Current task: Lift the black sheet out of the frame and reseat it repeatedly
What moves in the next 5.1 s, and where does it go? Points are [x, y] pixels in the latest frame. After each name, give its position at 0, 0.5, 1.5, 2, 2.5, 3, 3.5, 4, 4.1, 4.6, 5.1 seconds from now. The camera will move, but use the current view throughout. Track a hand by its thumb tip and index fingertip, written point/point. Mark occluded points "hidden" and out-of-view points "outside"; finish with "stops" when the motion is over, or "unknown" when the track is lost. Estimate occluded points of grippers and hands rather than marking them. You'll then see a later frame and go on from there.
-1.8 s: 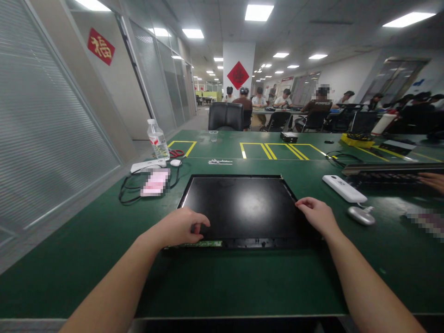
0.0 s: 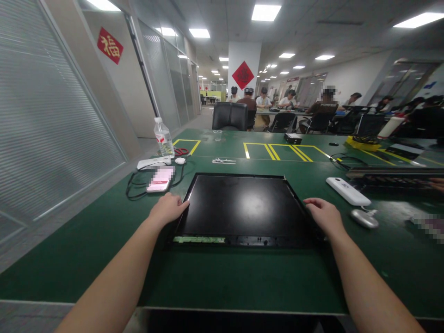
left hand: [189, 202]/[180, 210] [186, 202]/[183, 206] [185, 202]/[184, 205] [184, 199]/[181, 207] [187, 196]/[182, 202] [191, 191]/[183, 196] [190, 190]/[191, 192] [194, 192]/[188, 187] [194, 192]/[187, 185] [194, 190]/[191, 184] [192, 189]/[194, 186]
right hand: [308, 205]/[303, 203] [301, 210]/[296, 205] [307, 216]/[295, 205] [301, 211]/[296, 205] stops

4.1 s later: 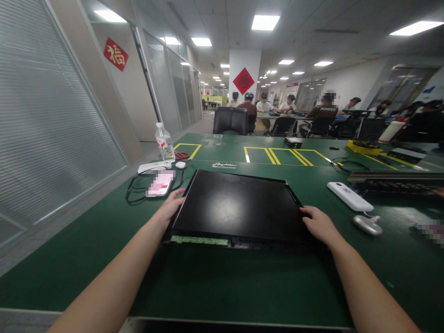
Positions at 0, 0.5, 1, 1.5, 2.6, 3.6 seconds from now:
black glossy sheet: [243, 204] [243, 203] [243, 203] [241, 202] [242, 197] [250, 194]
left hand: [194, 197]/[187, 190] [194, 195]/[191, 189] [192, 194]/[194, 190] [193, 192]/[195, 188] [193, 195]/[197, 183] [184, 190]/[189, 184]
right hand: [305, 218]/[297, 210] [306, 218]/[297, 210] [306, 217]/[297, 210] [305, 217]/[297, 210] [303, 211]/[301, 205] [319, 197]/[308, 196]

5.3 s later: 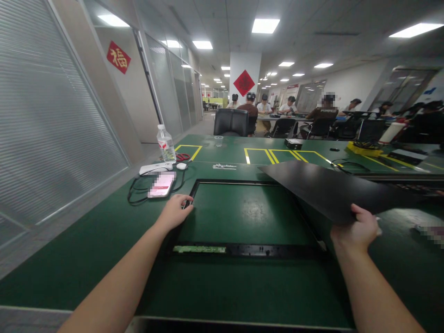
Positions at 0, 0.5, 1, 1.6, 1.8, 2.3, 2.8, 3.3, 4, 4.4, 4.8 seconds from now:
black glossy sheet: hidden [340, 193] [330, 190] [325, 188] [324, 188] [323, 187] [299, 187] [255, 195] [232, 200] stops
left hand: [193, 206]/[194, 202] [194, 207]/[194, 203] [194, 208]/[195, 204] [194, 208]/[195, 204] [194, 208]/[195, 204] [194, 207]/[195, 204] [190, 194]/[189, 191] [180, 188]/[190, 185] [170, 187]/[178, 177] [174, 190]/[180, 182] [181, 195]/[183, 186]

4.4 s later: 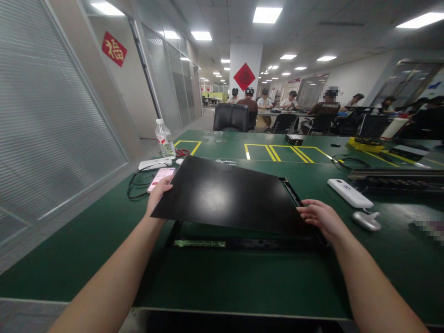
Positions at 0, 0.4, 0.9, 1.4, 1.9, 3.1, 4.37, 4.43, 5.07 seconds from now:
black glossy sheet: [231, 194] [234, 195] [237, 197] [239, 198] [240, 198] [241, 200] [244, 204] stops
left hand: [174, 185]/[179, 177] [180, 190]/[183, 181] [184, 191]/[188, 182] [189, 191]/[192, 184] [191, 192]/[193, 186] [192, 194]/[194, 187] [194, 199]/[191, 198] stops
right hand: [304, 209]/[302, 202] [308, 209]/[307, 208] [309, 208]/[307, 208] [310, 207]/[308, 208] [309, 207]/[307, 209] stops

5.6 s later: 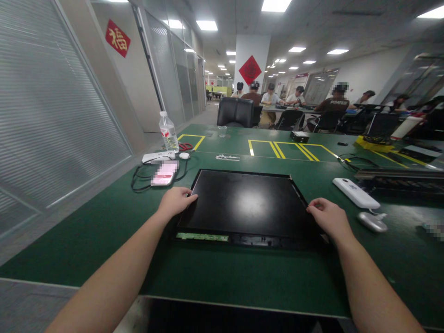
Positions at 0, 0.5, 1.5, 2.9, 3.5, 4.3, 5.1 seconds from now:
left hand: [197, 195]/[193, 198] [197, 196]/[193, 198] [198, 198]/[193, 198] [194, 197]/[184, 203] [189, 196]/[186, 202] [188, 190]/[184, 194] unknown

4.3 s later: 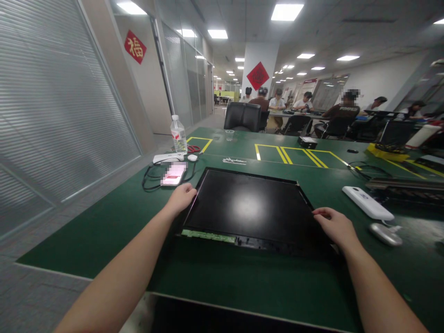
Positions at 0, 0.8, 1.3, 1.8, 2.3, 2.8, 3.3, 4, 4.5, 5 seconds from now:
black glossy sheet: [251, 204] [251, 201] [251, 201] [252, 199] [250, 198] [250, 198] [250, 198] [248, 197] [252, 194] [254, 189]

